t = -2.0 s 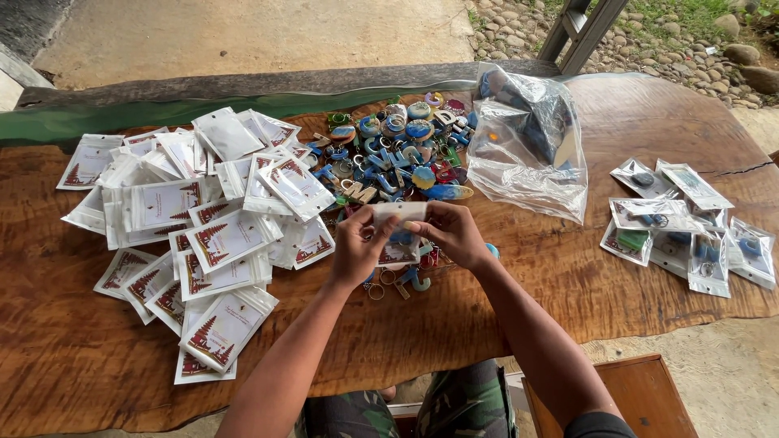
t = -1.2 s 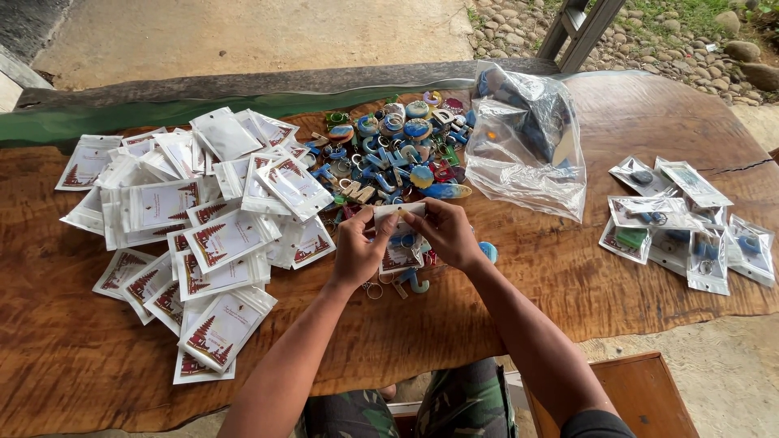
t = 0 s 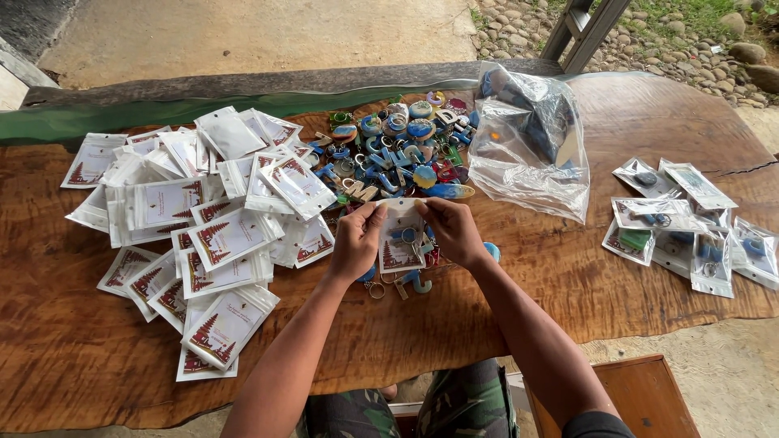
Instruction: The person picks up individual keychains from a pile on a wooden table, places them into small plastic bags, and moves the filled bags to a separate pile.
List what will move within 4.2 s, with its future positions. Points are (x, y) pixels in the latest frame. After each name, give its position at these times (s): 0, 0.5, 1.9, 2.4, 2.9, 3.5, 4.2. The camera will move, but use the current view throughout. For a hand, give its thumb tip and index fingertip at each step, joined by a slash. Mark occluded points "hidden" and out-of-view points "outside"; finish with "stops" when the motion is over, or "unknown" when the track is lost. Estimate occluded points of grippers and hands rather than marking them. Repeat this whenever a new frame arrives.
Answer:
small printed plastic bag with a keychain inside: (400, 235) (401, 235) (414, 206) (589, 176) (669, 213) (648, 200) (648, 200)
left hand: (382, 208)/(389, 223) (379, 208)/(386, 229) (384, 206)/(385, 197) (391, 215)/(388, 200) (392, 216)/(388, 202) (388, 215)/(390, 210) (384, 208)/(383, 209)
right hand: (417, 205)/(411, 217) (421, 204)/(415, 222) (424, 208)/(432, 218) (596, 181)/(604, 186) (682, 209)/(748, 207) (670, 198)/(709, 193) (414, 211)/(407, 203)

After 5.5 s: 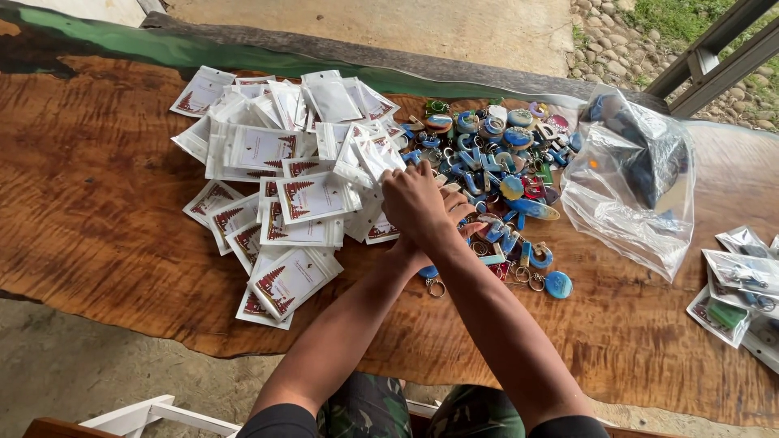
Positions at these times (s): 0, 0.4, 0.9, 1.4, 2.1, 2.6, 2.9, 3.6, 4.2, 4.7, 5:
small white plastic bag with red temple print: (380, 158) (421, 172) (495, 198) (496, 232) (486, 209) (474, 208) (468, 212) stops
left hand: (445, 224)/(442, 211) (456, 225)/(450, 213) (444, 195)/(449, 187) (483, 224)/(481, 195) (467, 208)/(465, 187) (493, 237)/(477, 176) (492, 242)/(482, 183) (481, 238)/(482, 189) (477, 240)/(486, 196) (483, 241)/(482, 192) (482, 238)/(477, 189)
right hand: (390, 200)/(392, 185) (397, 183)/(390, 183) (512, 210)/(508, 209) (510, 223)/(503, 218) (507, 213)/(506, 197) (491, 221)/(493, 214) (482, 226)/(487, 221) (480, 229)/(487, 215) (472, 238)/(473, 227) (474, 235)/(471, 223) (481, 234)/(481, 212)

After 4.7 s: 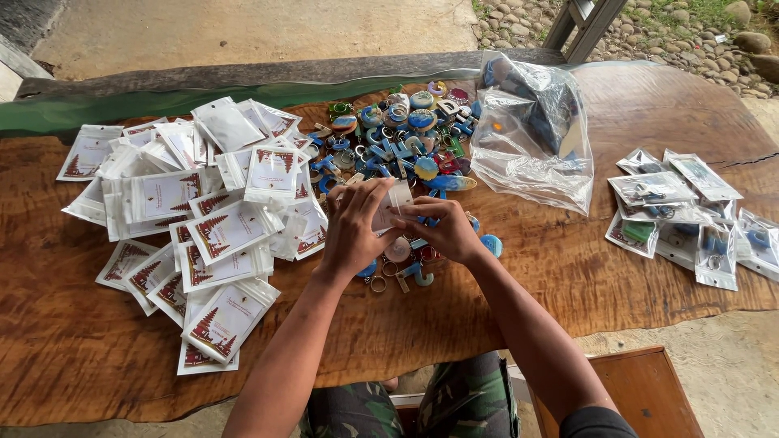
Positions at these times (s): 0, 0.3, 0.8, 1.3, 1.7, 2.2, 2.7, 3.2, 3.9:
small white plastic bag with red temple print: (382, 207) (381, 205) (362, 195) (361, 194) (362, 194) (372, 200) (376, 202) stops
round blue resin keychain: (384, 232) (384, 232) (384, 232) (387, 231) (408, 201) (415, 189) (418, 189) (419, 197) (411, 200)
left hand: (409, 226)/(393, 180) (407, 223)/(387, 179) (389, 209)/(361, 169) (387, 208)/(359, 168) (388, 206)/(356, 168) (399, 216)/(374, 173) (404, 218)/(379, 177) (403, 219)/(379, 177) (407, 221)/(386, 179)
right hand: (396, 223)/(389, 213) (403, 220)/(397, 199) (390, 237)/(390, 217) (385, 248)/(386, 220) (398, 219)/(414, 184) (427, 185)/(427, 171) (427, 180)/(424, 171) (432, 182)/(423, 182) (420, 192)/(419, 188)

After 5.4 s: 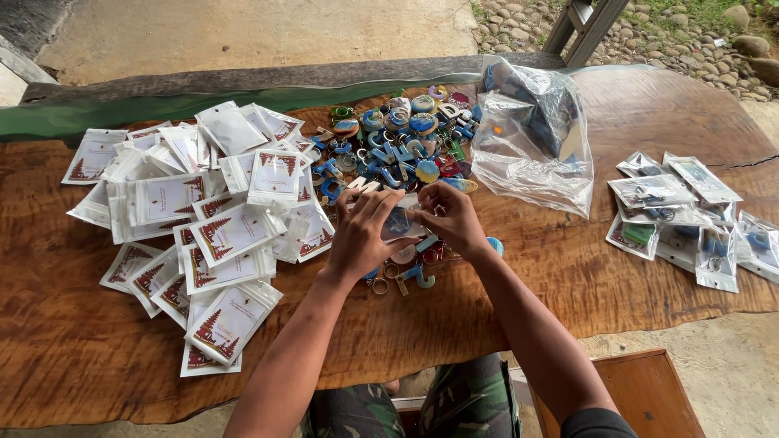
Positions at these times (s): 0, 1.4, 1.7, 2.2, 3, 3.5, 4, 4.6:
left hand: (417, 239)/(404, 194) (414, 232)/(390, 185) (414, 227)/(389, 183) (415, 231)/(395, 186) (411, 236)/(399, 189) (411, 239)/(401, 191) (413, 238)/(398, 189) (415, 232)/(396, 188)
right hand: (407, 213)/(417, 202) (413, 209)/(411, 190) (418, 200)/(406, 190) (418, 205)/(416, 199) (417, 218)/(403, 216) (418, 222)/(401, 210) (412, 221)/(413, 210) (416, 212)/(408, 210)

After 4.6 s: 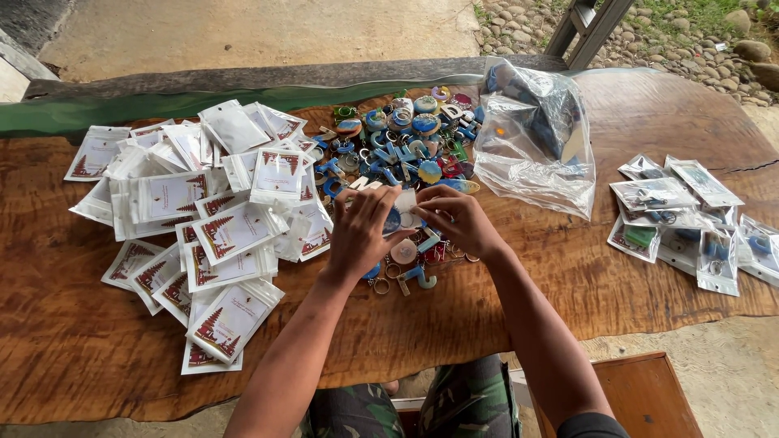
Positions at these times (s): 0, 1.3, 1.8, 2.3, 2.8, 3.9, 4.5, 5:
small white plastic bag with red temple print: (391, 214) (394, 217) (395, 216) (398, 216) (396, 216) (408, 224) (405, 234) (407, 238)
round blue resin keychain: (389, 220) (393, 223) (389, 223) (391, 225) (390, 225) (410, 225) (408, 235) (411, 240)
left hand: (418, 232)/(400, 188) (418, 240)/(404, 190) (418, 236)/(399, 187) (419, 239)/(402, 188) (423, 241)/(400, 186) (396, 209)/(400, 207) (401, 212)/(404, 215) (402, 214)/(406, 221)

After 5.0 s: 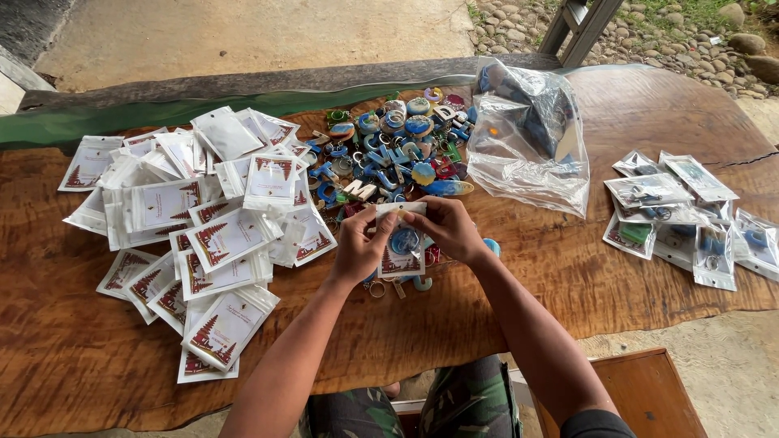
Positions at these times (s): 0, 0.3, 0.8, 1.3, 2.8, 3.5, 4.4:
small white plastic bag with red temple print: (400, 240) (400, 239) (401, 236) (400, 234) (398, 222) (481, 164) (692, 218)
round blue resin keychain: (404, 241) (402, 240) (404, 236) (404, 234) (401, 224) (481, 166) hidden
left hand: (395, 216)/(399, 223) (388, 211)/(392, 223) (388, 205)/(387, 233) (379, 204)/(383, 232) (381, 204)/(388, 212) (379, 213)/(375, 198) (381, 210)/(375, 197)
right hand: (400, 216)/(400, 216) (400, 215)/(401, 218) (409, 208)/(423, 225) (413, 201)/(416, 222) (416, 205)/(411, 210) (511, 166)/(506, 167) (685, 200)/(682, 210)

